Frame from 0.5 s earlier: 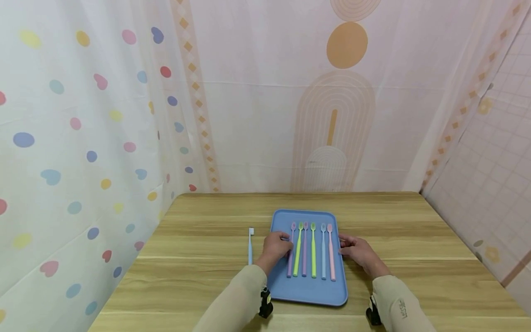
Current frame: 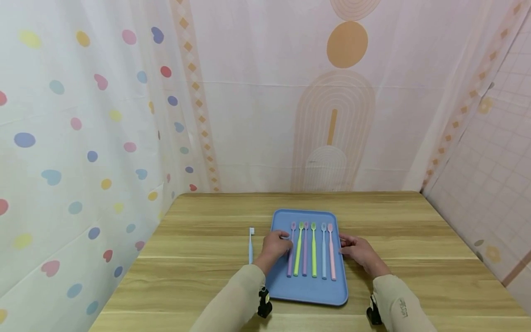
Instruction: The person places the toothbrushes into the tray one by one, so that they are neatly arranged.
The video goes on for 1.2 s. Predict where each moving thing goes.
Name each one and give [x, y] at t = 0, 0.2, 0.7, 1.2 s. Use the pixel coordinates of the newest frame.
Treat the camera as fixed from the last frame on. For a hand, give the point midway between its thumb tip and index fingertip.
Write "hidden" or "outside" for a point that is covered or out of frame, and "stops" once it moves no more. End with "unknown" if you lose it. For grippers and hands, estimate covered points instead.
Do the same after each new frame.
left hand: [278, 240] [278, 238] [270, 229] [253, 223]

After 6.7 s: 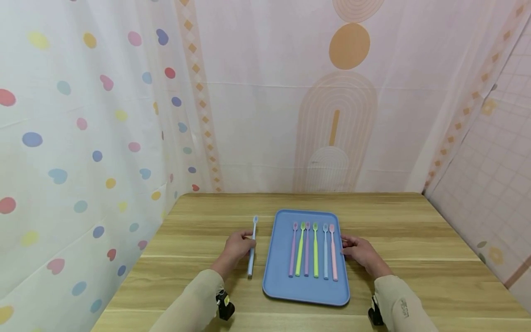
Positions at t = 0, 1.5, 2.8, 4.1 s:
light blue toothbrush: [253, 246] [268, 239] [283, 245] [288, 252]
left hand: [242, 238] [256, 230] [271, 235] [276, 244]

